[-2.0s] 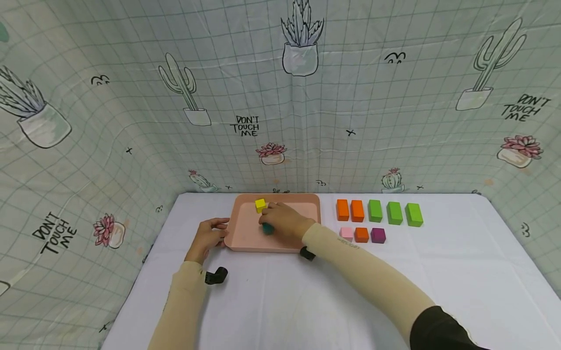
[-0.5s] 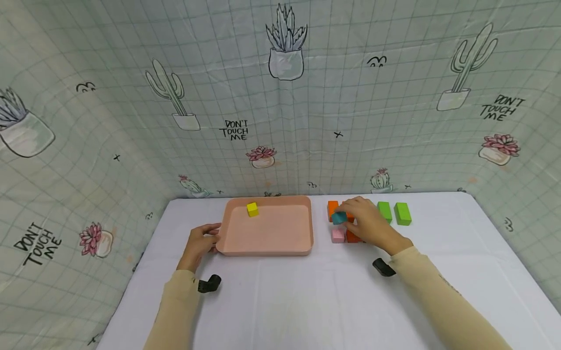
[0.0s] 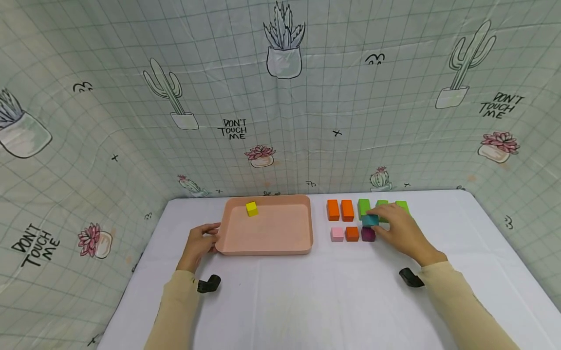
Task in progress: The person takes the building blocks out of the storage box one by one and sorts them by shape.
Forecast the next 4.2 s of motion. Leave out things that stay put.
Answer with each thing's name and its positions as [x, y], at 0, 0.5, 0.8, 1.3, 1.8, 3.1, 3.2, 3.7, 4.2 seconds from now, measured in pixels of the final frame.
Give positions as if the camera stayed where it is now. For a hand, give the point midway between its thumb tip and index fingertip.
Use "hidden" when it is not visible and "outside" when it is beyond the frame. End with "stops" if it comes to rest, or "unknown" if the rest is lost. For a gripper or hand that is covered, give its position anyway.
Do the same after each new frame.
teal cube block: [370, 222] [389, 232] stops
right hand: [370, 219] [390, 229] [388, 232] [386, 232] [384, 229] [297, 209] [292, 209] [273, 210] [264, 211]

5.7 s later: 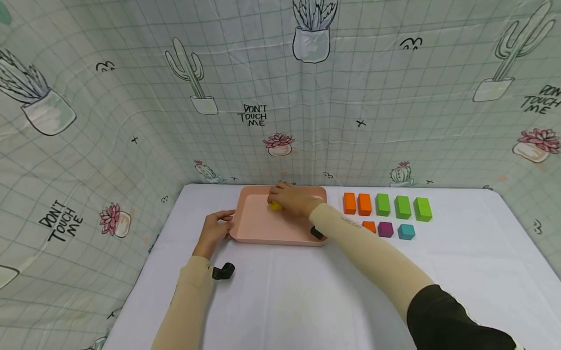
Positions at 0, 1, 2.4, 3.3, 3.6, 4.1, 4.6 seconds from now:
yellow cube block: [275, 204] [289, 208] [368, 204] [427, 223] [429, 231] stops
right hand: [277, 204] [289, 207] [367, 205] [426, 222] [427, 229] stops

